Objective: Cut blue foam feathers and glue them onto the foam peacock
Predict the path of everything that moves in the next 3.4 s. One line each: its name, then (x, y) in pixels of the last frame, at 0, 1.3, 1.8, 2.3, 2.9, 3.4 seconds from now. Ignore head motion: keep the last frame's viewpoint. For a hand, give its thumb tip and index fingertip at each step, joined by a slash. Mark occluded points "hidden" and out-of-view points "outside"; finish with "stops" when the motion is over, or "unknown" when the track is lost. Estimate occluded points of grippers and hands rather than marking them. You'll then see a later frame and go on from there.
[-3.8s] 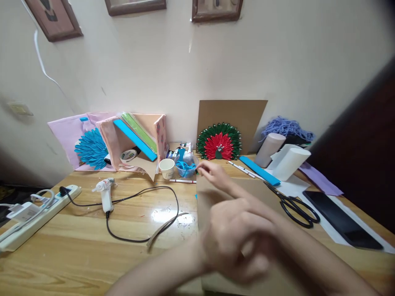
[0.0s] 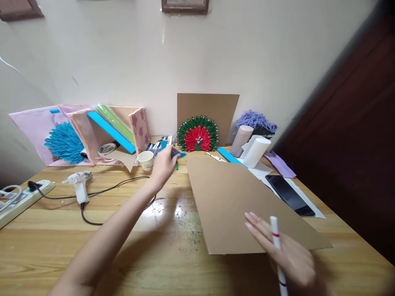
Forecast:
white marker with red bands: (278, 251) (214, 223) (233, 208) (246, 206) (267, 219) (267, 191)
large brown cardboard sheet: (238, 206) (204, 204) (207, 200) (207, 200) (207, 200) (208, 207)
small blue foam pieces: (181, 155) (200, 158) stops
right hand: (267, 249)/(249, 231) (214, 256)/(198, 219) (224, 200)/(215, 196) (234, 199)/(230, 203) (258, 214)/(258, 226) (255, 183)/(252, 186)

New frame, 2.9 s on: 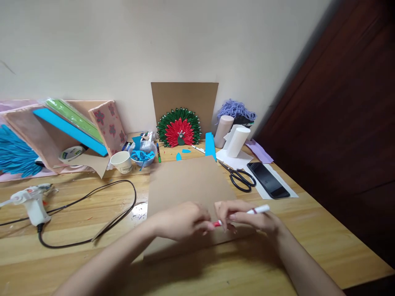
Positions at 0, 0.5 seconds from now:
white marker with red bands: (247, 215) (247, 182)
left hand: (210, 226)/(199, 237) (151, 191)/(154, 195)
right hand: (238, 211)/(239, 222) (236, 175)/(234, 177)

